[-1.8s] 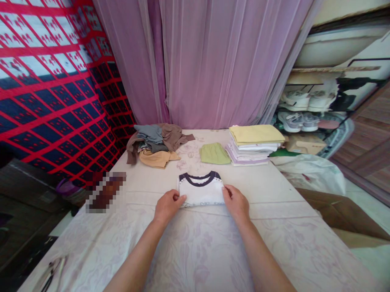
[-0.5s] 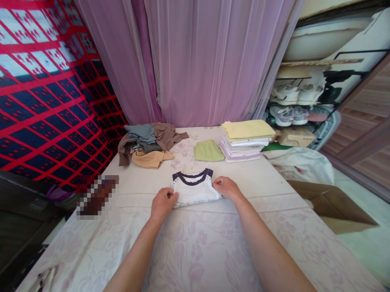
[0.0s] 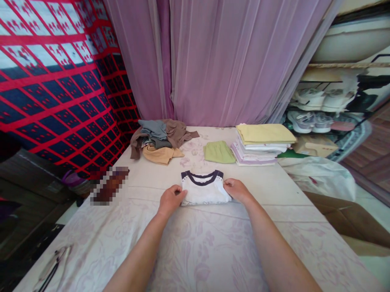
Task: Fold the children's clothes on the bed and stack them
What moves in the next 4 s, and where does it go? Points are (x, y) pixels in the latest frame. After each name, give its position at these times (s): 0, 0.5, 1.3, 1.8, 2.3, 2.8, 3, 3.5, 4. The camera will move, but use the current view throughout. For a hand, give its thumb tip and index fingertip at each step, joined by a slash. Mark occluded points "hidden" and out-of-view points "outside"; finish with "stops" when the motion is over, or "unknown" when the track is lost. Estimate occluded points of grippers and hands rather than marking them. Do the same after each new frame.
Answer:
white shirt with dark collar: (204, 190) (205, 189) (206, 189) (206, 187) (203, 188) (203, 190) (202, 190) (205, 189) (205, 174)
left hand: (185, 191)/(182, 195) (184, 190)/(182, 194) (200, 192)/(198, 180) (204, 195)/(196, 180) (203, 194)/(193, 177) (183, 183)/(180, 180) (187, 185)/(182, 186) (194, 180)/(192, 183) (201, 163)/(199, 161)
right hand: (223, 186)/(222, 190) (222, 186)/(224, 191) (223, 186)/(223, 186) (226, 179)/(224, 172) (211, 186)/(213, 175) (229, 191)/(227, 186) (226, 193)/(225, 187) (236, 191)/(232, 185) (253, 185)/(247, 181)

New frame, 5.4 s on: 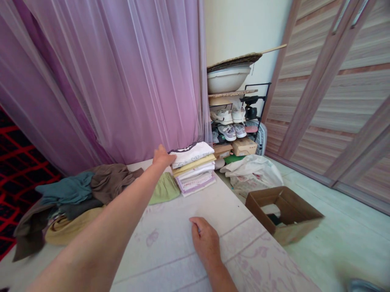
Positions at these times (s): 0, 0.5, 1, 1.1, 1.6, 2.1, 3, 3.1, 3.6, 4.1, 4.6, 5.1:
white shirt with dark collar: (192, 153) (199, 151) (202, 149) (202, 150) (202, 153) (201, 155) (193, 157) stops
left hand: (178, 156)/(173, 148) (195, 158)/(197, 156) (196, 155)/(197, 154) (198, 156)/(197, 156) (203, 150)/(200, 147) (207, 158)/(203, 153) (123, 277)/(128, 254) (118, 286)/(124, 260) outside/(121, 271) outside/(120, 279) (106, 291)/(118, 279) outside/(117, 283)
right hand: (196, 226)/(188, 221) (197, 225)/(189, 221) (196, 225)/(189, 221) (196, 225)/(189, 221) (196, 226)/(189, 221) (196, 227)/(188, 222) (196, 225)/(189, 221) (196, 225)/(190, 221) (189, 244)/(185, 233) (193, 232)/(190, 219) (200, 189)/(202, 176) (205, 188)/(207, 175)

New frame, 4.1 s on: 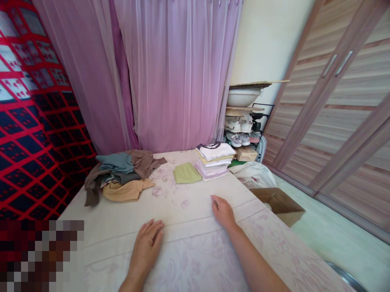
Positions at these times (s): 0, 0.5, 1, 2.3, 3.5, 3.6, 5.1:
right hand: (216, 203)/(212, 195) (220, 175)/(220, 166) (223, 175)/(224, 167) (226, 208)/(220, 206) (211, 152)/(209, 149) (209, 151)/(208, 149) (198, 192)/(194, 188)

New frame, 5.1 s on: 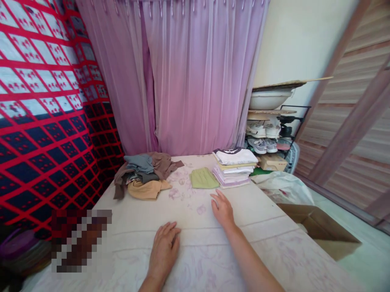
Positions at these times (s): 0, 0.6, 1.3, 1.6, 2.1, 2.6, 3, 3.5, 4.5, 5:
dark gray pants with lace cuffs: (146, 177) (146, 177) (148, 177) (150, 175) (158, 159) (164, 154) (206, 196) (211, 199) (212, 200) (203, 186)
brown garment with cuffs: (163, 164) (163, 164) (163, 164) (163, 164) (172, 159) (151, 163) (186, 191) (193, 187) (193, 187) (177, 169)
blue-gray garment: (140, 163) (140, 163) (140, 163) (140, 163) (139, 148) (161, 163) (182, 177) (188, 173) (141, 163) (118, 173)
left hand: (175, 238)/(180, 231) (175, 240)/(180, 231) (146, 182)/(142, 174) (147, 179)/(143, 173) (153, 150)/(152, 146) (159, 123)/(158, 120) (192, 165)/(193, 158) (179, 192)/(182, 170) (157, 181)/(160, 168) (155, 153)/(157, 150)
right hand: (214, 199)/(211, 194) (214, 207)/(211, 205) (215, 203)/(212, 202) (215, 203)/(211, 202) (214, 203)/(211, 203) (214, 203)/(210, 203) (220, 201)/(218, 198) (217, 201)/(217, 198) (218, 201)/(219, 196) (224, 200)/(222, 197)

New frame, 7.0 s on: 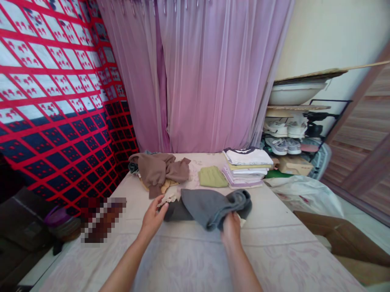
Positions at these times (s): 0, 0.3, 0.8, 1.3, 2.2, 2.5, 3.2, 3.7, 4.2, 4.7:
dark gray pants with lace cuffs: (204, 207) (209, 207) (193, 192) (190, 194) (190, 186) (196, 185) (215, 183) (180, 142) (192, 220) (203, 224)
left hand: (167, 204)/(166, 196) (181, 218)/(175, 195) (179, 187)/(178, 175) (172, 183)/(171, 169) (191, 166)/(197, 163) (187, 188)/(188, 179) (201, 199)/(203, 177) (154, 126)/(163, 120) (209, 243)/(218, 235) (163, 211)/(164, 204)
right hand: (225, 204)/(221, 198) (229, 198)/(230, 194) (210, 177)/(213, 170) (209, 173)/(211, 169) (198, 159)/(200, 151) (215, 147)/(215, 140) (248, 114)/(240, 123) (236, 129)/(234, 120) (256, 194)/(253, 201) (253, 205)/(257, 210)

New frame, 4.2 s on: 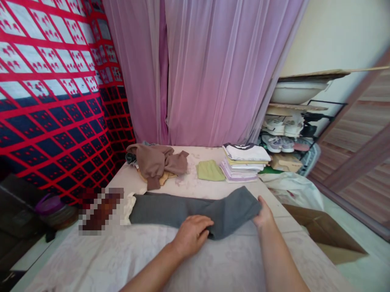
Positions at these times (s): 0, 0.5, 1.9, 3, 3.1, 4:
dark gray pants with lace cuffs: (192, 211) (201, 215) (194, 203) (196, 203) (197, 203) (192, 203)
left hand: (208, 232)/(217, 225) (162, 201)/(162, 195) (161, 198)/(159, 193) (142, 208)/(135, 194) (141, 206)/(140, 191) (136, 203)/(138, 191)
right hand: (255, 188)/(251, 195) (249, 198)/(252, 203) (224, 202)/(222, 201) (216, 216)/(212, 214) (217, 217)/(213, 215) (220, 220)/(213, 219)

